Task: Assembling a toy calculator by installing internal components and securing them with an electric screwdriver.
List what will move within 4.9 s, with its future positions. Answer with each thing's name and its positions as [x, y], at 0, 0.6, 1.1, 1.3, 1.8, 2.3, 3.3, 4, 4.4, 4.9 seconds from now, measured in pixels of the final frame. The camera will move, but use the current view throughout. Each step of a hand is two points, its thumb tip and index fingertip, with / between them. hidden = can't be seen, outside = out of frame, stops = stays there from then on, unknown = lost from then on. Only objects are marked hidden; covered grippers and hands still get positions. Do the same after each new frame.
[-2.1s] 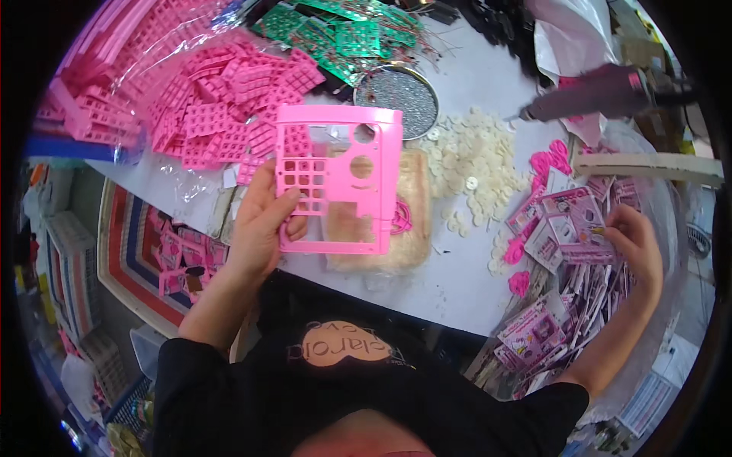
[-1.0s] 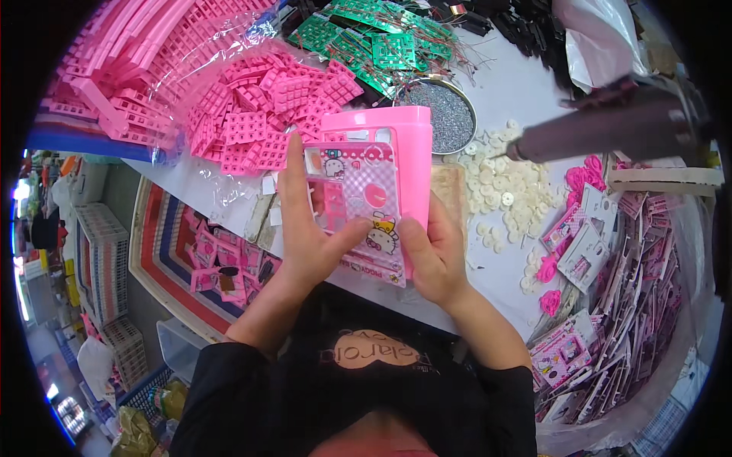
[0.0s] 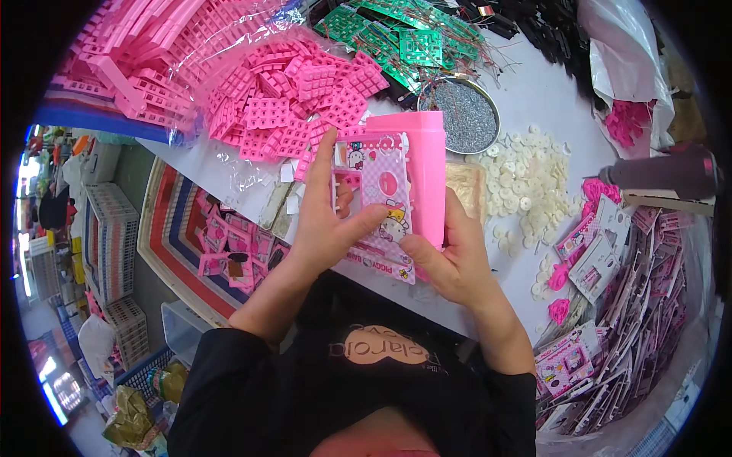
pink plastic toy housing: [396, 192] [402, 198] [386, 183] [383, 181] [405, 168] [413, 191] [430, 215] stops
Hello Kitty printed faceplate: [375, 206] [383, 209] [376, 197] [375, 195] [392, 182] [406, 210] hidden hidden hidden hidden
white plastic disc: hidden hidden hidden hidden hidden hidden hidden [439, 248] [456, 233] [454, 232]
left hand: [382, 214]/[333, 138] [382, 204]/[335, 133] [324, 149]/[341, 137] [319, 140]/[340, 142] [334, 173]/[352, 181] [346, 180]/[357, 151] [409, 270]/[432, 240] [428, 261]/[433, 244] [425, 260]/[433, 241] [423, 257]/[427, 243]
right hand: [398, 240]/[411, 180] [414, 238]/[405, 180] [410, 246]/[413, 198] [407, 244]/[408, 197] [422, 232]/[421, 195] [462, 192]/[457, 169] [461, 275]/[462, 240] [451, 239]/[450, 231] [462, 231]/[465, 225] [456, 229]/[461, 222]

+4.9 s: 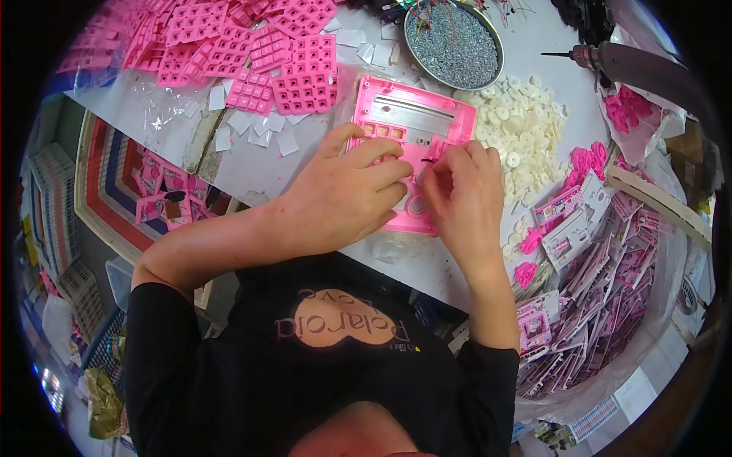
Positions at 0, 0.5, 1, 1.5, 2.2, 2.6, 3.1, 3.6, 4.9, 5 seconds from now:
gray electric screwdriver: [652, 75] [652, 75] [623, 261] [608, 291] [560, 204] [647, 197] [679, 149] stops
pink button keypad: [304, 93] [304, 93] [304, 93] [304, 93] [304, 93] [309, 97] [359, 180] [364, 224] hidden hidden
left hand: [389, 208]/[396, 191] [449, 50]/[439, 49] [428, 173]/[430, 169] [416, 198]/[423, 184] [402, 202]/[407, 195] [298, 106]/[300, 84] [329, 189]/[334, 184] [350, 228]/[346, 169] outside outside
right hand: [432, 175]/[440, 169] [685, 207]/[696, 189] [599, 258]/[627, 180] [539, 286]/[571, 223] [461, 190]/[486, 155] [619, 155]/[642, 128] [390, 204]/[406, 181] [369, 223]/[368, 189] [347, 238]/[365, 146] [347, 236]/[363, 147]

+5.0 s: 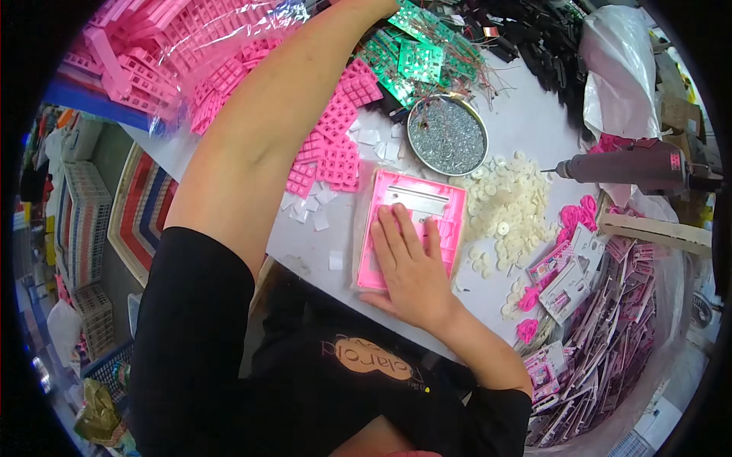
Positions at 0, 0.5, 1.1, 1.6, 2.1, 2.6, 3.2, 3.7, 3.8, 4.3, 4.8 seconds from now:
brown-backed circuit board with wires: hidden hidden [371, 185] [316, 187] [322, 193] [317, 191] [316, 196] [320, 203] [316, 206] [297, 225] [381, 283]
left hand: outside outside [309, 210]/[293, 158] [322, 204]/[343, 187] [324, 210]/[345, 196] [319, 210]/[336, 193] [321, 212]/[331, 203] [320, 220]/[329, 208] [317, 224]/[327, 209] [293, 239]/[327, 203] [361, 286]/[379, 271]
right hand: [364, 298]/[377, 226] [363, 295]/[376, 227] [410, 179]/[412, 158] [423, 182]/[403, 177] [415, 218]/[397, 196] [405, 215]/[411, 202] [403, 236]/[431, 199] [396, 228]/[398, 227] [398, 223]/[397, 214] [374, 226]/[354, 218] [434, 305]/[434, 274]

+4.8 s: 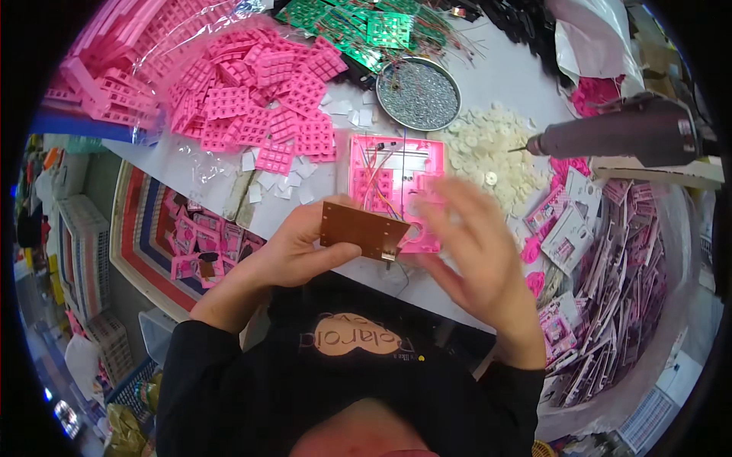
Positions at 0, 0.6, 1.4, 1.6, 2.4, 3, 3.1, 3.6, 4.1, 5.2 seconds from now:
gray electric screwdriver: [618, 137] [618, 137] [618, 137] [618, 137] [618, 137] [618, 137] [618, 137] [548, 129] [409, 162] [461, 174]
brown-backed circuit board with wires: [361, 232] [391, 233] [382, 191] stops
left hand: [350, 248]/[366, 230] [365, 284]/[379, 253] [351, 244]/[354, 214] [366, 254]/[372, 210] [421, 97]/[417, 97] [397, 152]/[394, 145] [383, 192]/[381, 183] [385, 216]/[386, 208] [388, 221]/[385, 213] [376, 216]/[377, 213]
right hand: [426, 257]/[419, 222] [403, 231]/[393, 206] [384, 184]/[389, 154] [396, 180]/[402, 141] [389, 235]/[385, 200] [396, 238]/[386, 197] [394, 240]/[385, 197] [536, 136]/[524, 61] [449, 241]/[467, 158] [392, 167]/[411, 145]

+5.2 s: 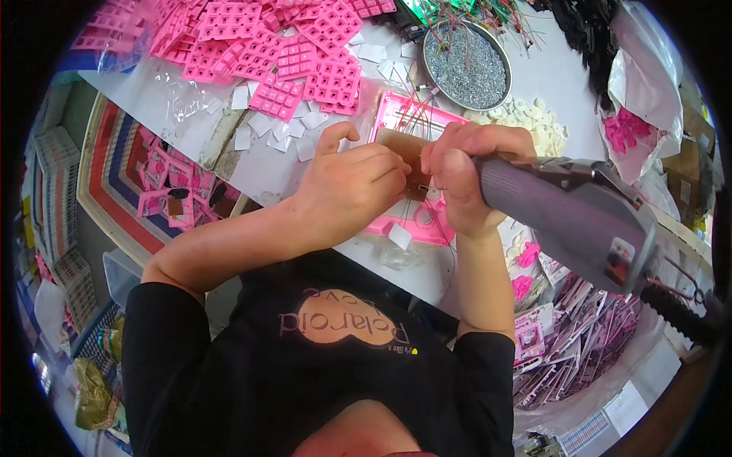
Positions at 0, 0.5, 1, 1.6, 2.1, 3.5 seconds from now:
gray electric screwdriver: [555, 215] [592, 265] [576, 228] [533, 269] [576, 270] [537, 193]
left hand: [390, 191]/[392, 188] [406, 193]/[412, 184] [456, 57]/[448, 53] [488, 61]/[478, 57] [383, 196]/[387, 189] [374, 223]/[374, 197]
right hand: [440, 149]/[471, 130] [525, 279]/[552, 181] [491, 216]/[514, 142] [400, 217]/[424, 197] [491, 284]/[510, 195] [383, 141]/[409, 122]

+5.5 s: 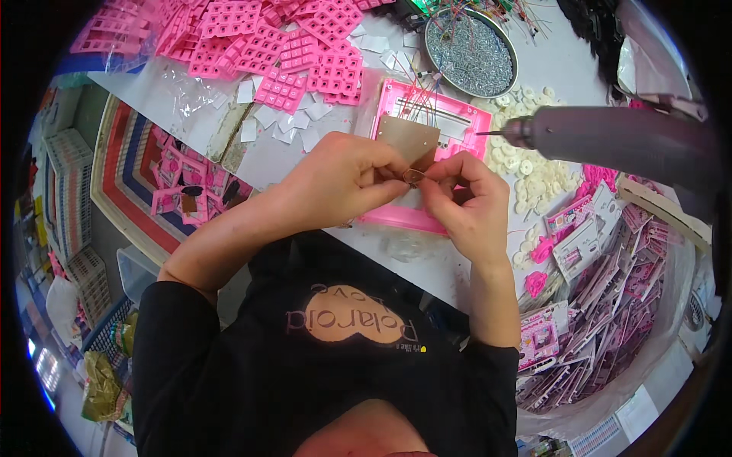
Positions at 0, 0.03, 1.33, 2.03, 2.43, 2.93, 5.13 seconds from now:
left hand: [398, 189]/[400, 177] [397, 187]/[400, 176] [389, 188]/[391, 186] [388, 183]/[392, 175] [387, 183]/[397, 170] [385, 171]/[390, 149] [378, 189]/[388, 170]
right hand: [426, 184]/[430, 180] [425, 184]/[429, 179] [423, 181]/[428, 167] [408, 206]/[412, 193] [401, 205]/[398, 193] [405, 226]/[390, 202] [452, 234]/[454, 223]

